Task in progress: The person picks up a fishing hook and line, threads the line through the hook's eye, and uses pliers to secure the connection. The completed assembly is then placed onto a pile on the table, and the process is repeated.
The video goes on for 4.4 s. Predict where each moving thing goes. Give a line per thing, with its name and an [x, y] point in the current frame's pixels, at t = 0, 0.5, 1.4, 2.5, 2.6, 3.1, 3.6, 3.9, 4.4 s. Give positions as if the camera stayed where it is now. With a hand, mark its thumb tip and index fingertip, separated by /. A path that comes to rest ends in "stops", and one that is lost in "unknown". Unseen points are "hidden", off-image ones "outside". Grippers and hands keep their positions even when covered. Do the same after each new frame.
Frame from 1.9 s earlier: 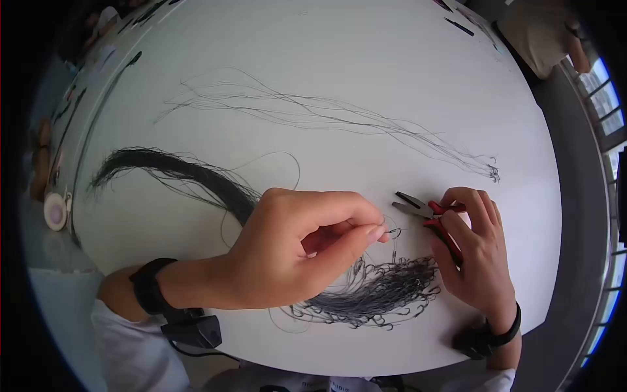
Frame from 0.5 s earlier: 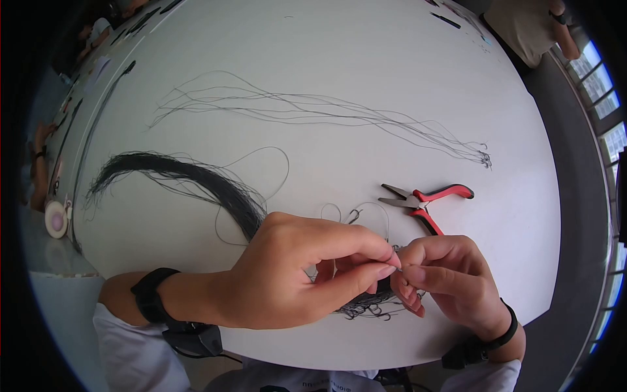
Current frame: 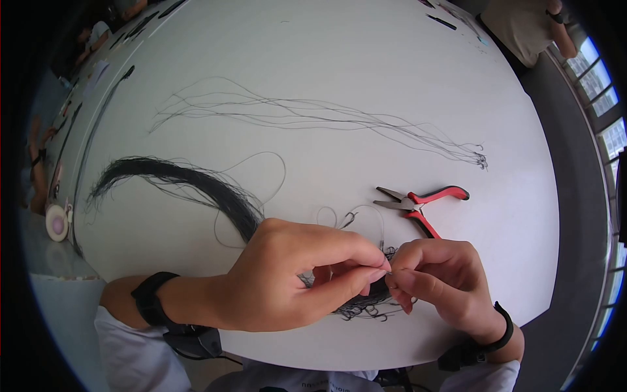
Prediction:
fishing hook with line: [391, 271] [388, 276] [382, 279] [383, 273] [385, 273] [432, 243] [516, 147] [487, 158] hidden
left hand: [358, 272]/[373, 268] [353, 272]/[369, 272] [366, 281]/[374, 278] [360, 281]/[372, 276] [362, 282]/[370, 277] [342, 169]/[356, 176] [196, 53]/[206, 54] [192, 72]/[193, 69] [306, 182]/[308, 175]
right hand: [403, 276]/[391, 288] [401, 281]/[384, 291] [394, 286]/[385, 286] [391, 281]/[391, 274] [392, 279]/[392, 275] [436, 243]/[441, 246] [515, 145]/[507, 158] [488, 155]/[484, 165] [499, 158]/[498, 167]

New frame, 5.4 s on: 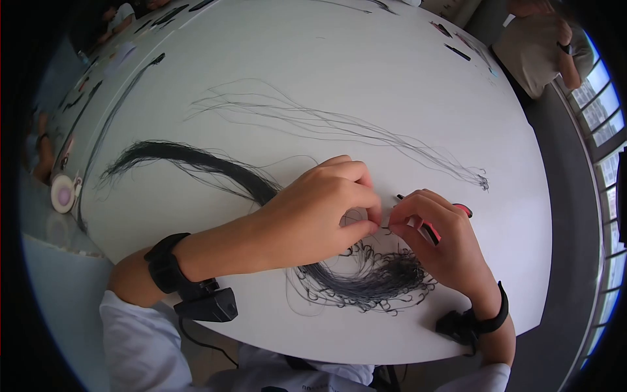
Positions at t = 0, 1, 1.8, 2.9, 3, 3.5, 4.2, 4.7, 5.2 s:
fishing hook with line: [385, 229] [427, 229] [474, 202] [420, 248] [418, 249] [414, 242] [417, 251] [413, 247] [414, 254]
left hand: [363, 226]/[365, 221] [392, 145]/[412, 174] [393, 173]/[413, 206] [414, 250]/[420, 252] [410, 252]/[416, 253] [401, 244]/[407, 245] [400, 248]/[407, 255] [398, 245]/[403, 250] [406, 254]/[406, 263]
right hand: [403, 230]/[402, 225] [437, 233]/[440, 224] [478, 207]/[477, 211] [424, 248]/[435, 241] [424, 249]/[434, 241] [422, 246]/[430, 237] [433, 267]/[430, 263] [428, 254]/[426, 245] [427, 252]/[418, 262]

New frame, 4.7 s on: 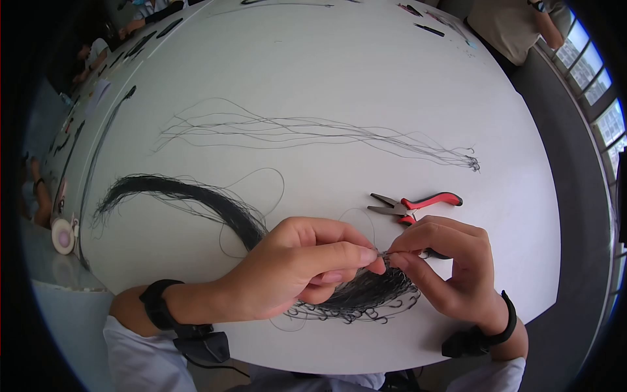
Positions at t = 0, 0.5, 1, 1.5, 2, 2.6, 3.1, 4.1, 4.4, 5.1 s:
fishing hook with line: [384, 254] [387, 263] [382, 250] [384, 257] [490, 151] [553, 110] [538, 119] [521, 144] stops
left hand: [362, 255]/[372, 260] [372, 265]/[377, 273] [364, 250]/[373, 260] [368, 256]/[375, 268] [322, 187]/[352, 186] [335, 214]/[356, 220] [336, 215]/[356, 214] [336, 220]/[353, 218] [339, 222]/[354, 221] [340, 235]/[346, 230]
right hand: [404, 260]/[399, 251] [401, 259]/[392, 271] [401, 258]/[393, 241] [399, 256]/[399, 249] [501, 156]/[500, 155] [559, 114]/[556, 116] [544, 121]/[541, 124] [528, 148]/[525, 143] [530, 148]/[525, 141] [439, 208]/[443, 208]

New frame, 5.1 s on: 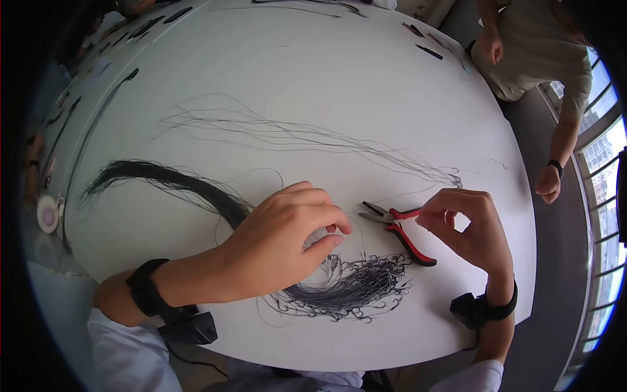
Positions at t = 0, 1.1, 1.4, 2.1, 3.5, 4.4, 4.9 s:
fishing hook with line: hidden [363, 251] [373, 249] [396, 221] [383, 282] [370, 229] [378, 273]
left hand: [334, 237]/[340, 233] [344, 254]/[352, 246] [358, 251]/[360, 254] [329, 162]/[342, 180] [331, 178]/[362, 216] [359, 244]/[378, 240] [365, 276]/[375, 282]
right hand: [423, 220]/[427, 220] [378, 257]/[375, 252] [386, 249]/[376, 246] [400, 223]/[393, 231] [388, 281]/[379, 296] [381, 316]/[373, 314] [390, 276]/[394, 270]

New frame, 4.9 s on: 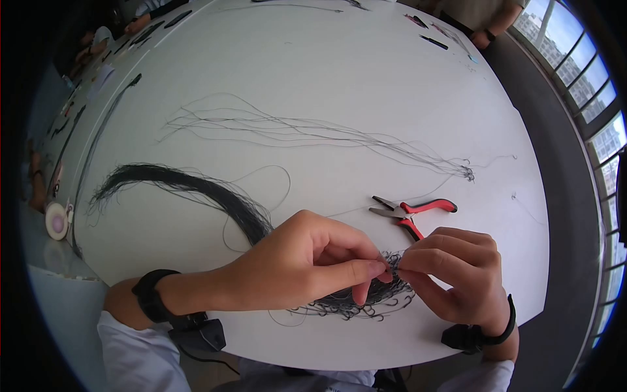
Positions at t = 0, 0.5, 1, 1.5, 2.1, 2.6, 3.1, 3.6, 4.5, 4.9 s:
red-handled pliers: [406, 215] [406, 215] [407, 214] [411, 225] [418, 230] [414, 233] [446, 205] [422, 237] [425, 227] [415, 236]
fishing hook with line: [392, 269] [387, 263] [367, 225] [353, 203] [363, 217] [364, 219] [352, 200] [374, 254] [359, 222] [362, 227]
left hand: [379, 272]/[390, 278] [371, 271]/[381, 267] [350, 234]/[355, 236] [338, 217]/[344, 216] [343, 231]/[350, 227] [342, 233]/[348, 231] [334, 209]/[340, 214] [356, 260]/[366, 257] [342, 229]/[346, 235] [343, 229]/[349, 236]
right hand: [404, 271]/[409, 265] [400, 266]/[407, 260] [415, 237]/[425, 223] [410, 241]/[430, 231] [410, 249]/[435, 240] [408, 250]/[430, 244] [441, 219]/[456, 221] [401, 270]/[411, 246] [415, 249]/[433, 240] [409, 254]/[429, 247]

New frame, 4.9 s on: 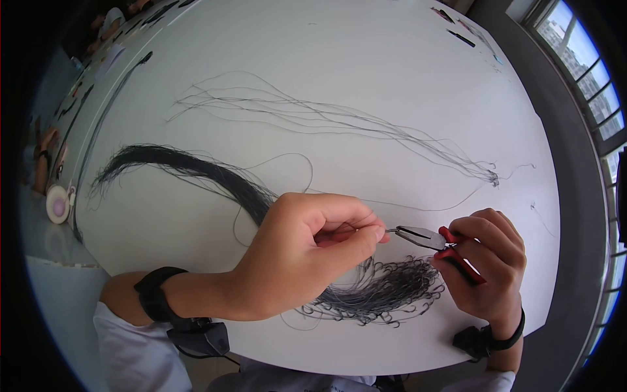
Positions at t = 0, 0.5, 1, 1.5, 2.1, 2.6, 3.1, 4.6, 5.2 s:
red-handled pliers: [445, 244] [445, 245] [443, 248] [442, 247] [441, 246] [439, 246] [442, 231] [429, 230] [429, 230]
fishing hook with line: [392, 230] [390, 227] [391, 227] [389, 220] [389, 226] [390, 226] [398, 231] [561, 190] [507, 173]
left hand: [373, 234]/[378, 241] [372, 232]/[376, 239] [373, 232]/[375, 237] [369, 225]/[372, 233] [371, 231]/[375, 238] [369, 230]/[374, 235] [375, 231]/[375, 238] [278, 49]/[308, 66] [214, 56]/[221, 66]

